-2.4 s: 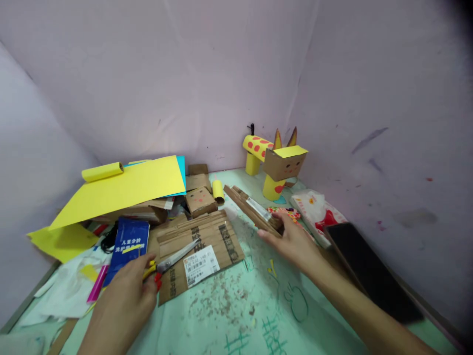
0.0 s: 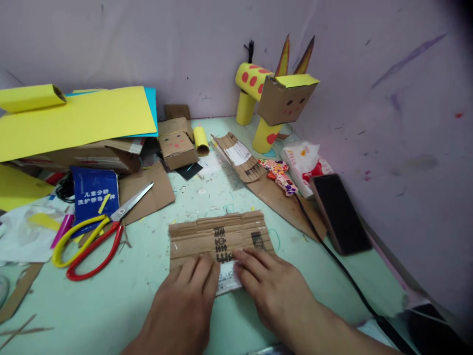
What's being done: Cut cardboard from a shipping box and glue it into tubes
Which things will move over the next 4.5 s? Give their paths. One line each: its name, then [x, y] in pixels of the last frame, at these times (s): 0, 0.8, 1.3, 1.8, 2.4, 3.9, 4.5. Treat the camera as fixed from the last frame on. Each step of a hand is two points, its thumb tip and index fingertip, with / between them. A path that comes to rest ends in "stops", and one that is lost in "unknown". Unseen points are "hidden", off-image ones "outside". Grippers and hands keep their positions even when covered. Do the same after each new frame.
cardboard sheet with black print and shipping label: [222, 251] [222, 245] [224, 249] [225, 247] [222, 239] [219, 242] [187, 227]
right hand: [247, 275]/[236, 272] [239, 272]/[237, 267] [235, 265]/[231, 252] [237, 269]/[226, 255] [231, 255]/[226, 245] [229, 255]/[224, 232] [232, 217]/[236, 162]

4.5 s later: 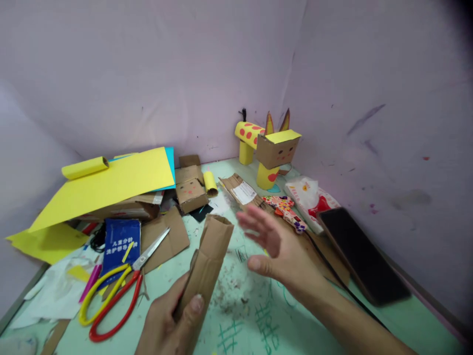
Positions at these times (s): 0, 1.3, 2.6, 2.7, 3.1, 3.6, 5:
cardboard sheet with black print and shipping label: [203, 278] [255, 283] hidden hidden [237, 280] [219, 286] [215, 286]
right hand: [242, 270]/[242, 212] [266, 270]/[257, 248] [291, 230]/[268, 205] [277, 246]/[262, 219] [269, 273]/[242, 264] [260, 262]/[243, 261] [239, 291]/[228, 270]

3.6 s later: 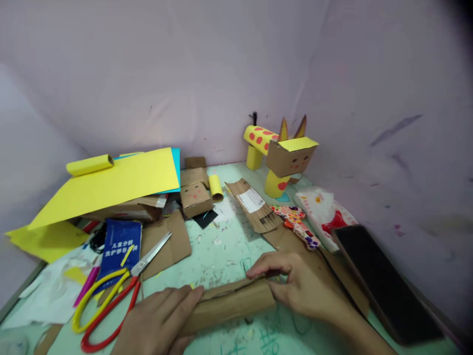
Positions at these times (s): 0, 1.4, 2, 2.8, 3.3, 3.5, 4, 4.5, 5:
cardboard sheet with black print and shipping label: [222, 305] [216, 303] [223, 302] [219, 297] [206, 300] [207, 300] [206, 299] [224, 331] [238, 349]
right hand: [267, 280]/[249, 278] [243, 311]/[231, 286] [245, 299]/[239, 274] [250, 273]/[244, 267] [214, 302]/[206, 271] [214, 306]/[208, 272] [214, 310]/[207, 276] [273, 342]/[267, 322] outside

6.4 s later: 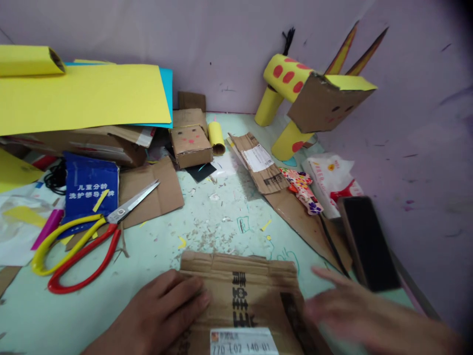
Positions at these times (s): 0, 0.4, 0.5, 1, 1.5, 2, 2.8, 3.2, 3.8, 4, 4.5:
cardboard sheet with black print and shipping label: [240, 311] [247, 309] [248, 310] [244, 300] [246, 323] [246, 321] [247, 326] [246, 325] [243, 329] [244, 333] [239, 328]
left hand: [187, 327]/[213, 293] [185, 308]/[216, 293] [194, 309]/[222, 293] [206, 301]/[226, 290] [179, 324]/[221, 302] [200, 288]/[211, 267] [216, 289]/[213, 278] [198, 286]/[202, 287] [187, 295]/[199, 294] [184, 289]/[190, 296] [188, 295]/[196, 298]
right hand: [348, 328]/[315, 303] [284, 304]/[267, 300] [283, 300]/[262, 291] [279, 298]/[264, 291] [266, 287]/[247, 254] [246, 274]/[229, 261] [244, 285]/[234, 277] [259, 278]/[252, 276] [264, 283]/[247, 272] [262, 282]/[249, 272] [226, 288]/[215, 275]

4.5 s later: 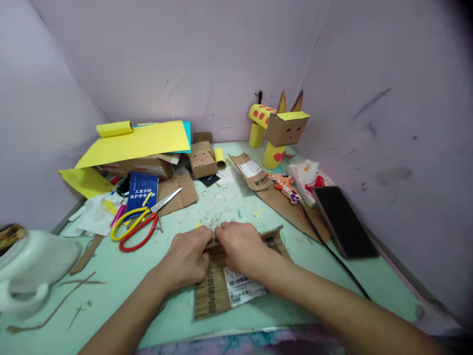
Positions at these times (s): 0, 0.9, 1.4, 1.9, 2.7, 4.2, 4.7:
cardboard sheet with black print and shipping label: [236, 276] [239, 265] [238, 266] [238, 260] [235, 257] [227, 228] [234, 229]
left hand: [201, 254]/[206, 253] [204, 243]/[199, 248] [202, 246]/[196, 250] [206, 236]/[206, 232] [217, 293]/[230, 272] [211, 225]/[217, 223] [227, 227]/[232, 223]
right hand: [226, 249]/[220, 244] [270, 231]/[256, 217] [273, 233]/[261, 229] [267, 224]/[260, 207] [271, 272]/[260, 264] [247, 239]/[233, 238] [244, 243]/[236, 243]

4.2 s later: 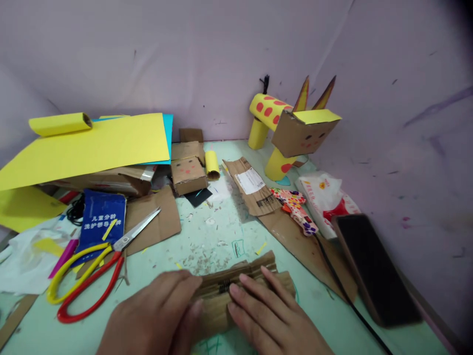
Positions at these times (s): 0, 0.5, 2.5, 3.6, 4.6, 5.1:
cardboard sheet with black print and shipping label: [220, 299] [230, 294] [247, 300] [209, 298] [209, 291] [195, 349]
left hand: [195, 299]/[205, 287] [220, 304]/[227, 285] unknown
right hand: [251, 328]/[229, 311] [245, 319]/[232, 311] [278, 310]/[273, 276] [242, 303]/[223, 276] [242, 297]/[225, 270] [233, 340]/[223, 277]

